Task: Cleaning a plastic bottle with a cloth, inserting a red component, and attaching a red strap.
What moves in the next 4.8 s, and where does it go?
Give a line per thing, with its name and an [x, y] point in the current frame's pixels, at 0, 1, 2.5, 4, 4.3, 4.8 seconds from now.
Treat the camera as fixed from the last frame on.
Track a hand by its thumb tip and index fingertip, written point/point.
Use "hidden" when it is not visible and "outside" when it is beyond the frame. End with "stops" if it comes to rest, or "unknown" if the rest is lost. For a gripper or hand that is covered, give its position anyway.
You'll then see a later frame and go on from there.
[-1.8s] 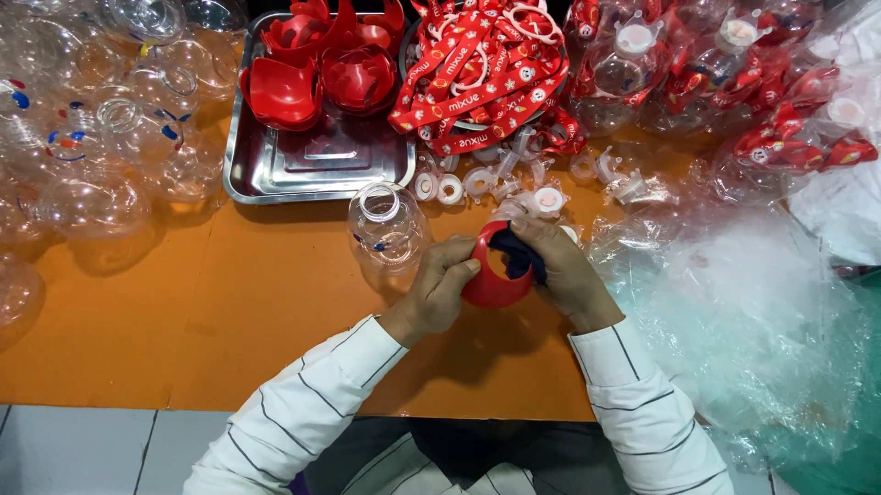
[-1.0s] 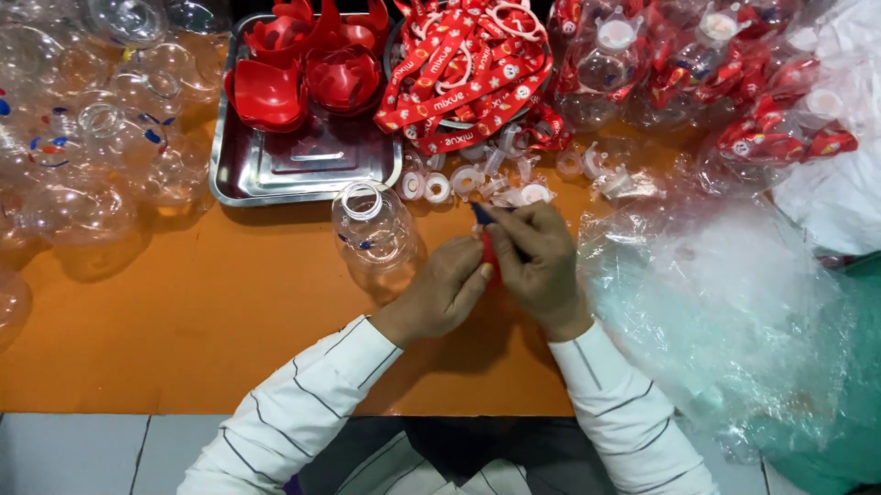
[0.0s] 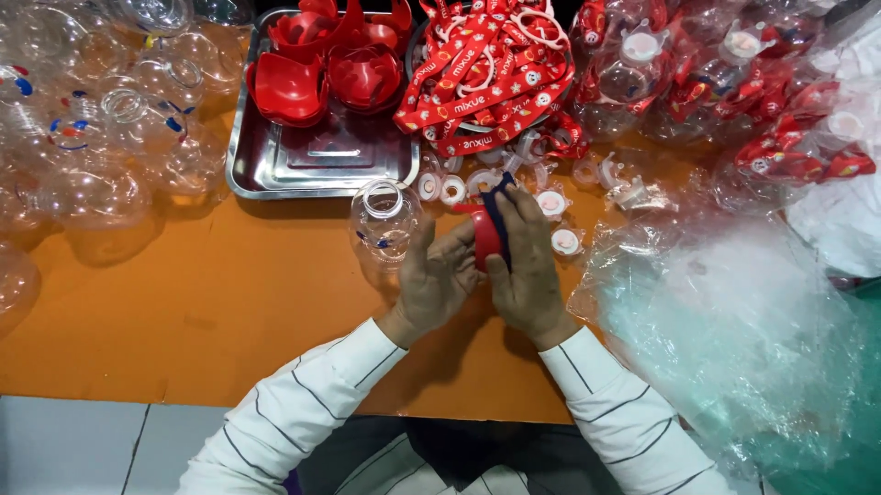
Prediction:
red plastic cape-shaped piece: [486, 234] [482, 225] [494, 273] [499, 243] [514, 239] [491, 201]
navy blue cloth: [498, 217] [511, 215] [496, 225] [509, 220] [525, 218] [508, 220]
left hand: [420, 214]/[497, 215] [482, 230]/[492, 215] [476, 238]/[477, 287] [488, 238]/[513, 240] [507, 260]/[519, 242] [488, 247]/[493, 232]
right hand: [492, 261]/[499, 196] [514, 241]/[523, 189] [507, 238]/[499, 216] [524, 242]/[508, 200] [538, 237]/[521, 202] [514, 242]/[523, 188]

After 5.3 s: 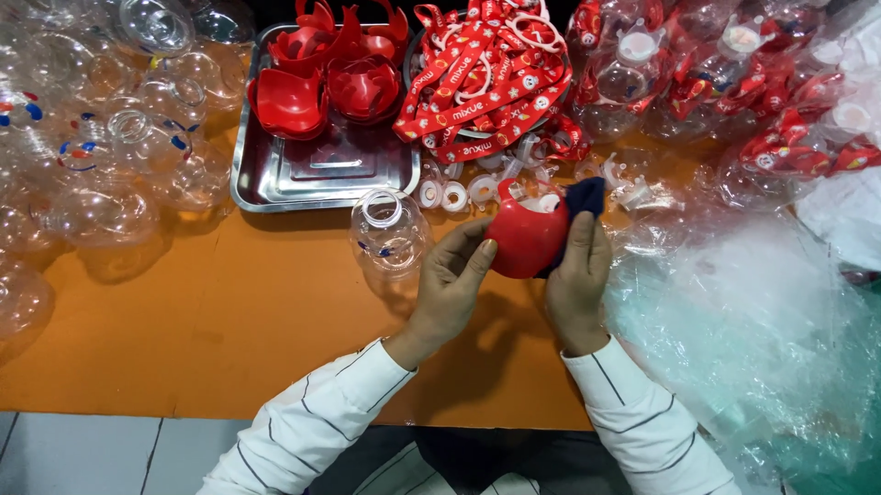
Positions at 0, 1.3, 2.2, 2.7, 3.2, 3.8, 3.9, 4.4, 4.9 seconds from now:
red plastic cape-shaped piece: [524, 234] [491, 247] [476, 262] [473, 249] [470, 247] [472, 243] [475, 241] [469, 261] [472, 254]
navy blue cloth: [581, 206] [468, 268] [489, 227] [465, 258] [476, 288] [462, 264] [463, 265] [489, 243] [485, 231]
left hand: [490, 241]/[497, 217] [459, 221]/[481, 236] [446, 221]/[479, 231] [452, 216]/[489, 223] [449, 221]/[480, 232] [444, 221]/[473, 226] [446, 218]/[477, 228] [458, 222]/[489, 231] [449, 217]/[482, 226]
right hand: [588, 213]/[550, 221] [470, 263]/[463, 246] [507, 235]/[500, 224] [477, 257]/[466, 248] [484, 291]/[473, 285] [470, 273]/[463, 259] [467, 273]/[456, 258] [490, 233]/[500, 226] [499, 239]/[489, 228]

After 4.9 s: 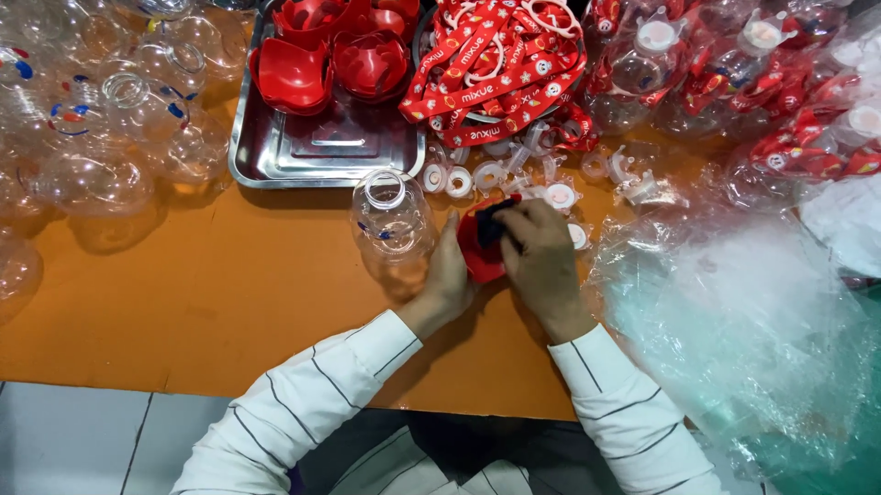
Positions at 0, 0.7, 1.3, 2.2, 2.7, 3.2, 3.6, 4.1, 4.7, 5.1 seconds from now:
red plastic cape-shaped piece: [479, 245] [482, 233] [474, 247] [491, 246] [493, 238] [498, 246] [488, 251] [511, 310] [476, 326] [483, 340]
navy blue cloth: [493, 221] [481, 260] [520, 244] [475, 270] [491, 265] [612, 264] [548, 269] stops
clear plastic bottle: [392, 219] [392, 219] [392, 219] [392, 219] [392, 219] [392, 219] [392, 219] [392, 219] [409, 260] [420, 284]
left hand: [457, 206]/[490, 216] [455, 212]/[486, 222] [457, 210]/[487, 218] [456, 221]/[471, 231] [474, 214]/[490, 233] [473, 234]/[510, 216] [502, 278]/[474, 218] [444, 271]/[359, 230] [434, 294]/[410, 230] [454, 333]/[438, 272]
right hand: [507, 231]/[498, 219] [491, 281]/[472, 266] [505, 300]/[484, 256] [480, 332]/[469, 251] [484, 316]/[473, 267] [626, 240]/[633, 228] [576, 292]/[564, 254] [572, 294]/[536, 300] [521, 281]/[497, 311] [516, 283]/[502, 327]

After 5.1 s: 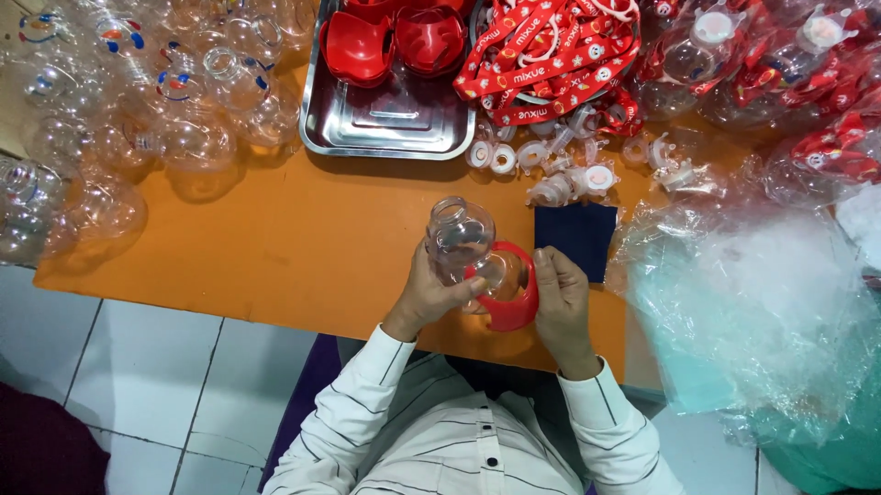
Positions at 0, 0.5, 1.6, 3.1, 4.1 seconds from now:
red plastic cape-shaped piece: [511, 294] [512, 308] [446, 229] [442, 222] [442, 222]
clear plastic bottle: [461, 245] [468, 281] [446, 219] [438, 230] [438, 230]
left hand: [487, 287]/[477, 236] [483, 316]/[483, 243] [454, 270]/[418, 198] [448, 288]/[383, 196] [484, 109]/[485, 88]
right hand: [543, 250]/[528, 286] [525, 255]/[516, 288] [454, 257]/[469, 199] [488, 232]/[489, 229] [514, 62]/[515, 28]

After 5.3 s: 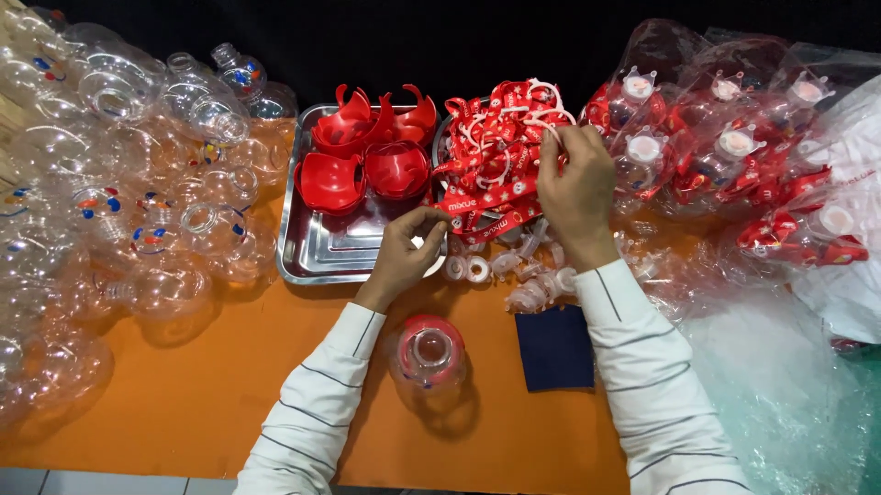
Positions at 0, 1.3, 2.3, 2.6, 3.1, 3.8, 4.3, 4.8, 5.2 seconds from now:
red printed strap with pale ring: [516, 172] [312, 458] [496, 442] [503, 444] [515, 427] [483, 420] [504, 413] [506, 414] [545, 450]
left hand: [444, 223]/[454, 217] [343, 470]/[297, 384] [494, 457]/[505, 417] [498, 452]/[503, 424] [456, 438]/[457, 436] [343, 421]/[350, 408] outside outside [564, 465]/[562, 378]
right hand: [544, 136]/[542, 142] [455, 403]/[477, 328] [557, 387]/[558, 423] [565, 385]/[564, 416] [610, 376]/[604, 408] [626, 368]/[617, 379] [573, 359]/[563, 377] [591, 351]/[550, 372] [600, 445]/[555, 432]

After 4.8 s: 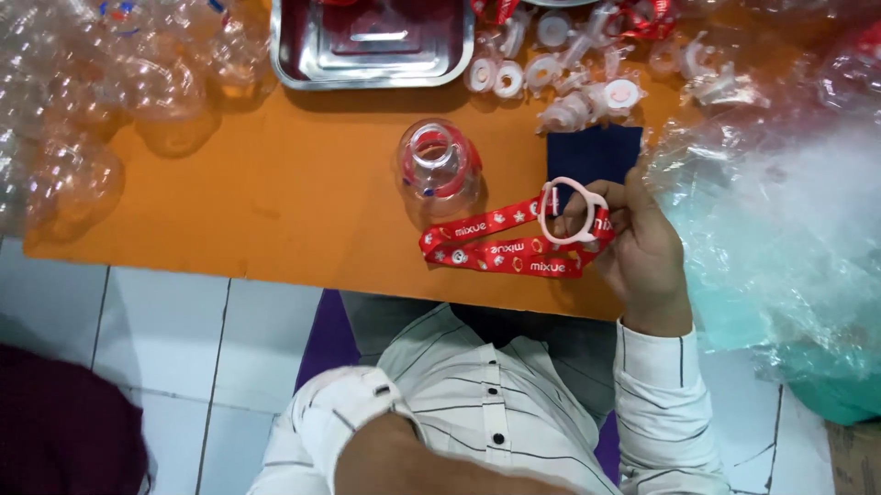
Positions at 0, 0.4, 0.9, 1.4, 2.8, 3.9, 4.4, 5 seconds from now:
red printed strap with pale ring: [515, 241] [553, 266] [533, 233] [505, 233] [509, 259] [420, 240] [431, 237] [433, 246]
left hand: [536, 475]/[574, 464] [572, 285]/[586, 186] [484, 247]/[458, 188] [519, 266]/[496, 188] [488, 272]/[483, 218] [391, 187]/[383, 188] [414, 170]/[412, 167] [414, 185]/[416, 185]
right hand: [628, 172]/[572, 195] [619, 260]/[567, 249] [634, 228]/[606, 220] [557, 276]/[539, 224] [608, 220]/[594, 245] [439, 202]/[454, 205] [464, 172]/[476, 179] [475, 157]/[481, 169]

